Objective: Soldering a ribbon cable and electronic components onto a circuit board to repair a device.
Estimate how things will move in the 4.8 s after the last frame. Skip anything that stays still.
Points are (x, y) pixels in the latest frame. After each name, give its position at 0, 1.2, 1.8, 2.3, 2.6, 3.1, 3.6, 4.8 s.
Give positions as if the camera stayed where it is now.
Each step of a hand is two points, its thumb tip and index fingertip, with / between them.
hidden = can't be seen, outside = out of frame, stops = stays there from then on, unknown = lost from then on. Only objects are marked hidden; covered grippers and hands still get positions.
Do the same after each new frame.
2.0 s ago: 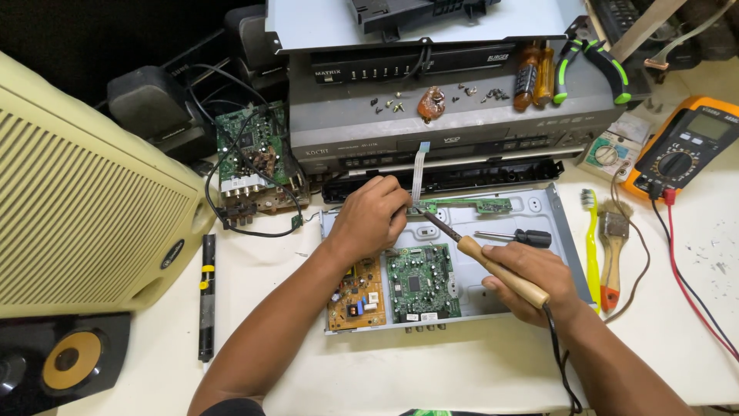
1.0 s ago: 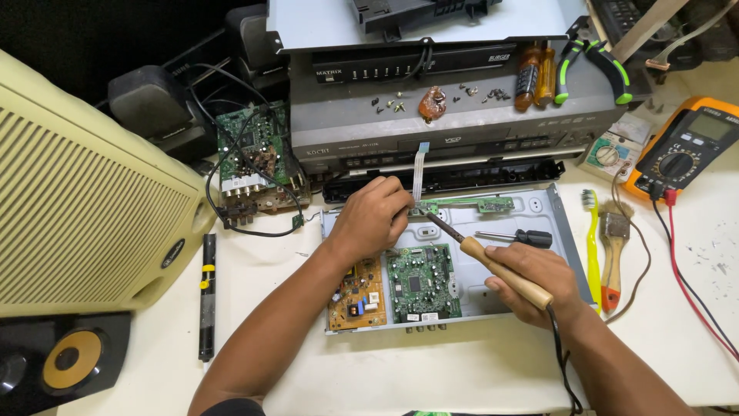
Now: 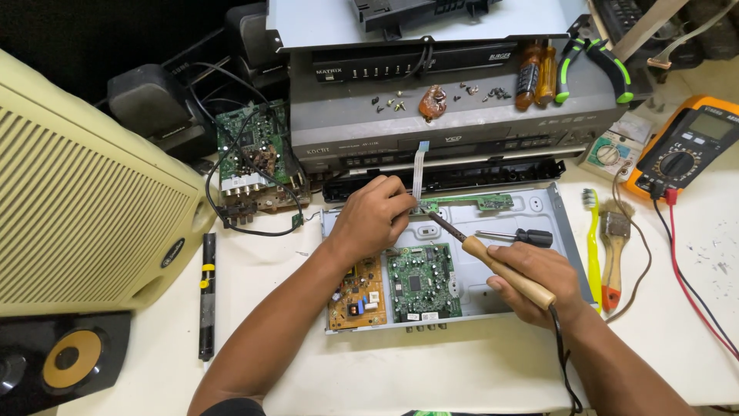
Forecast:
wooden-handled soldering iron: (486, 255) (505, 247) (502, 246) stops
long green circuit board with ribbon cable: (460, 202) (457, 205) (460, 217) (452, 196) (450, 198) (448, 204) (451, 215) (440, 207)
left hand: (405, 207)/(406, 211) (413, 217)/(404, 204) (408, 217)/(398, 207) (408, 202)/(389, 192) (400, 195)/(386, 198) (400, 206)/(395, 201) (399, 197)/(391, 199) (384, 167)/(383, 170)
right hand: (491, 275)/(486, 251) (510, 271)/(511, 243) (508, 269)/(508, 243) (505, 267)/(505, 243) stops

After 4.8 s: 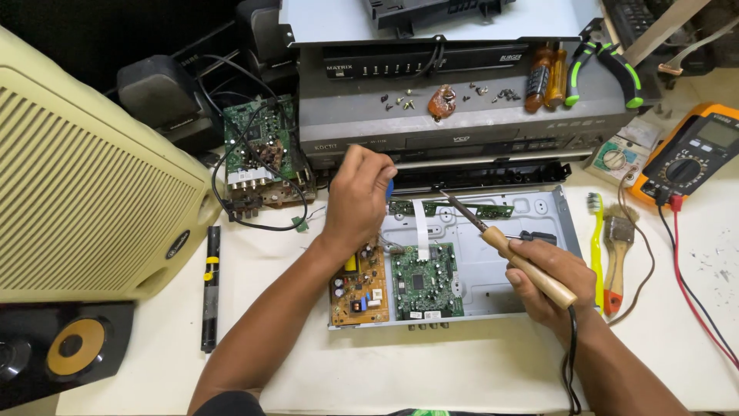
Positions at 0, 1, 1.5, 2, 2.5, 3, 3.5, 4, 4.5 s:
wooden-handled soldering iron: (505, 247) (504, 246) (504, 246) (504, 247) (504, 247) (530, 244) (506, 254) (481, 262) (475, 266)
long green circuit board with ribbon cable: (453, 208) (453, 208) (453, 208) (453, 208) (453, 208) (474, 203) (497, 216) stops
small square green circuit board: (300, 224) (300, 224) (300, 224) (300, 224) (302, 228) (368, 205) (372, 198) (370, 203) (372, 211)
blue solder wire spool: (389, 188) hidden hidden hidden (293, 260) (347, 229) (347, 219) (352, 219) (354, 224)
left hand: (391, 165)/(390, 168) (305, 235)/(299, 219) (294, 224)/(278, 228) (299, 241)/(271, 210) (307, 240)/(290, 213) (377, 218)/(369, 200) (378, 213)/(377, 193) (383, 214)/(372, 200) (393, 229)/(377, 202)
right hand: (505, 271)/(509, 244) (511, 270)/(515, 244) (511, 270)/(514, 245) (509, 270)/(513, 243) (509, 271)/(513, 243) (538, 275)/(545, 244) (519, 287)/(518, 253) (497, 298)/(492, 261) (488, 296)/(480, 261)

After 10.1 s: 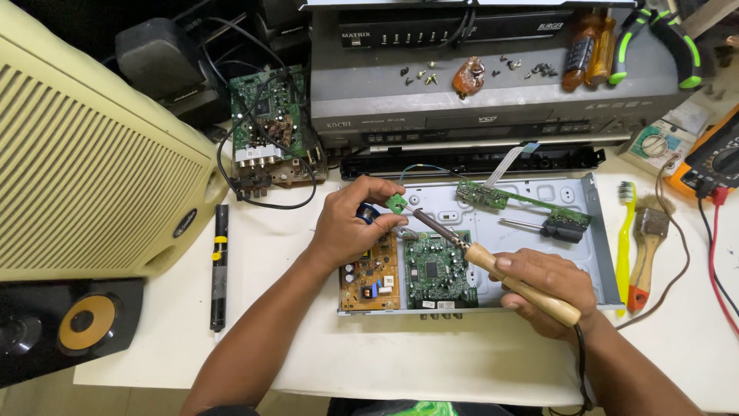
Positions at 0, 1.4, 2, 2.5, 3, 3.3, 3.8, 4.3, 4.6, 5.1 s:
wooden-handled soldering iron: (492, 265) (494, 267) (491, 267) (490, 264) (502, 255) (509, 253) (494, 241) (477, 251) (479, 252) (506, 232)
small square green circuit board: (396, 203) (396, 203) (395, 204) (395, 203) (387, 198) (381, 196) hidden hidden hidden (401, 193)
left hand: (406, 217)/(390, 195) (405, 216)/(390, 194) (406, 216)/(391, 194) (405, 216)/(391, 195) (392, 201)/(393, 195) (390, 203)/(394, 193) (400, 215)/(430, 200) (414, 216)/(431, 190) (411, 217)/(429, 189) (405, 205)/(412, 176)
right hand: (504, 299)/(496, 264) (506, 303)/(496, 269) (502, 302)/(492, 268) (500, 298)/(494, 265) (517, 288)/(509, 252) (527, 285)/(522, 251) (498, 277)/(500, 252) (478, 286)/(480, 264) (481, 286)/(481, 262) (510, 266)/(511, 242)

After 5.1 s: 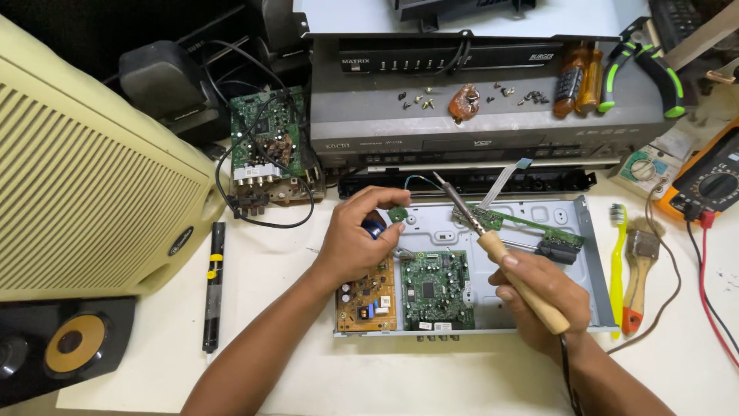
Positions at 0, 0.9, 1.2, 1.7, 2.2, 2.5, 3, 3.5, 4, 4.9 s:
wooden-handled soldering iron: (500, 254) (518, 255) (514, 261) (506, 270) (507, 268) (501, 276) (495, 277) stops
right hand: (504, 288)/(505, 264) (527, 292)/(531, 259) (528, 301)/(528, 267) (525, 309)/(520, 272) (526, 306)/(520, 270) (522, 315)/(514, 278) (515, 318)/(507, 280) (515, 318)/(506, 280) (516, 316)/(508, 281) (514, 324)/(504, 283)

